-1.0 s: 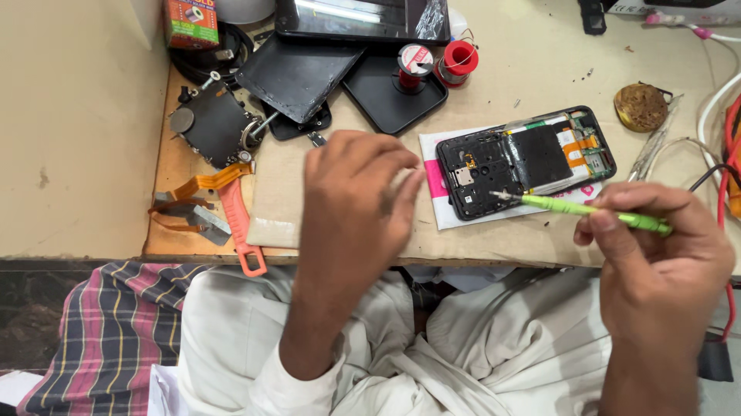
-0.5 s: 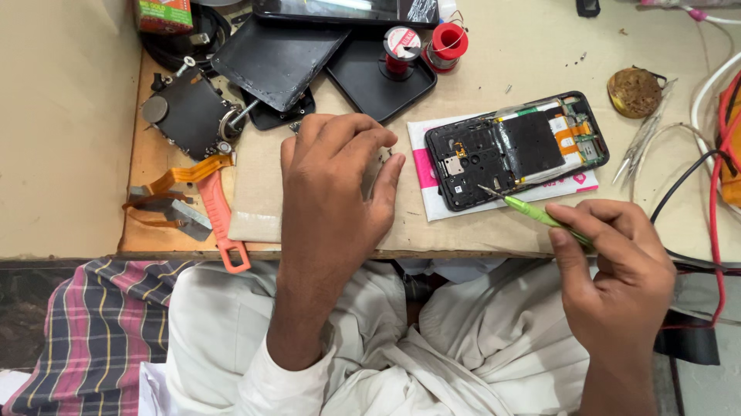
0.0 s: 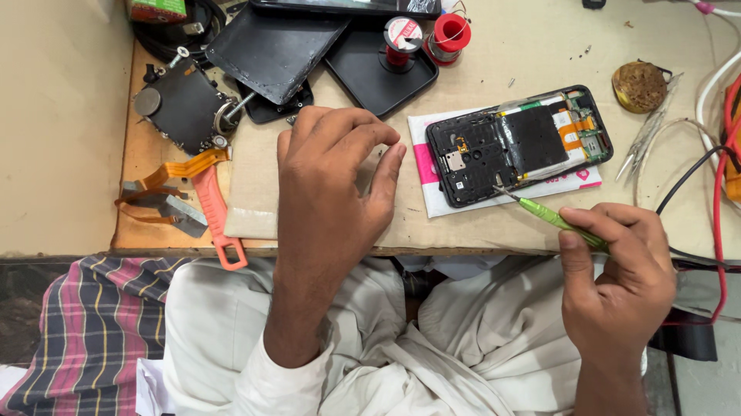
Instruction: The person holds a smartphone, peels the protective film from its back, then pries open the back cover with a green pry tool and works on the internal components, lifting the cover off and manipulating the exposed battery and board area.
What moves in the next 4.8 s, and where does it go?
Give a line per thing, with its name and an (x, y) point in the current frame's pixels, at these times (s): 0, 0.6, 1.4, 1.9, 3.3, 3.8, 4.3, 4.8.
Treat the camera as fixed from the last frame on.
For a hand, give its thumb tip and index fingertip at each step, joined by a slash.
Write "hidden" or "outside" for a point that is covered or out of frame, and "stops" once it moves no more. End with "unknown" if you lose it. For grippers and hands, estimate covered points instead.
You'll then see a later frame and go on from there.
green screwdriver pry tool: (553, 217) (539, 210) (517, 218) (566, 199) (556, 135) (566, 132) (577, 173) (598, 194)
opened smartphone: (519, 147) (519, 147) (519, 147) (519, 147) (516, 145) (518, 146) (526, 146) (540, 145)
black inner cover with film: (496, 151) (496, 151) (496, 151) (496, 151) (496, 151) (496, 151) (498, 152) (523, 153)
left hand: (401, 153)/(391, 140) (442, 187)/(435, 172) (415, 158)/(399, 131) (484, 207)/(467, 99) (494, 201)/(455, 97) (483, 205)/(460, 94) (488, 203)/(465, 105) (506, 202)/(475, 139)
right hand: (561, 226)/(571, 208) (553, 226)/(555, 213) (534, 224)/(540, 214) (577, 211)/(585, 197) (574, 144)/(574, 132) (579, 142)/(581, 130) (589, 180)/(594, 167) (612, 203)/(614, 192)

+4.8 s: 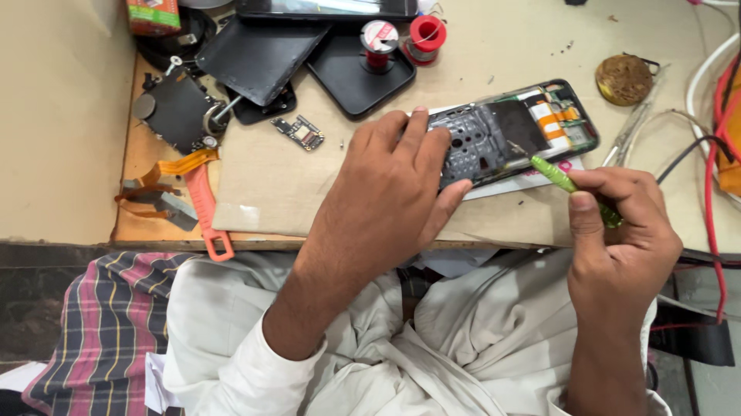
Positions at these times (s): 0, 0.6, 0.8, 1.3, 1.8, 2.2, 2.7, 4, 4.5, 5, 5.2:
green screwdriver pry tool: (562, 179) (542, 196) (536, 196) (531, 190) (521, 189) (505, 203) (485, 202) (578, 84) stops
opened smartphone: (513, 135) (493, 137) stops
black inner cover with film: (479, 139) (426, 126) (356, 119) (312, 113) stops
left hand: (467, 188)/(434, 127) (417, 175)/(377, 107) (358, 168)/(310, 107) (305, 165)/(258, 108) (319, 160)/(285, 117) (451, 195)/(446, 169) (430, 186)/(428, 172) (264, 151)/(295, 152) (245, 138)/(278, 142) (432, 209)/(419, 140) (452, 214)/(451, 123)
right hand: (574, 187)/(577, 177) (557, 207)/(555, 200) (550, 207)/(550, 200) (549, 199)/(546, 194) (543, 199)/(542, 190) (528, 206)/(522, 198) (492, 210)/(496, 195) (278, 347)/(271, 341) (287, 344)/(278, 343) (409, 322)/(399, 319) (514, 210)/(516, 159)

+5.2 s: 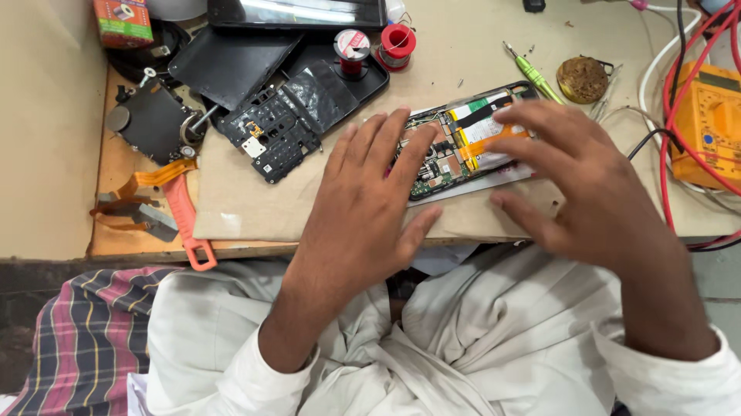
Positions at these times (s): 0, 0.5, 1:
left hand: (437, 208)/(431, 121) (451, 201)/(442, 134) (459, 169)/(442, 127)
right hand: (494, 201)/(493, 153) (499, 193)/(495, 136) (515, 138)/(510, 110)

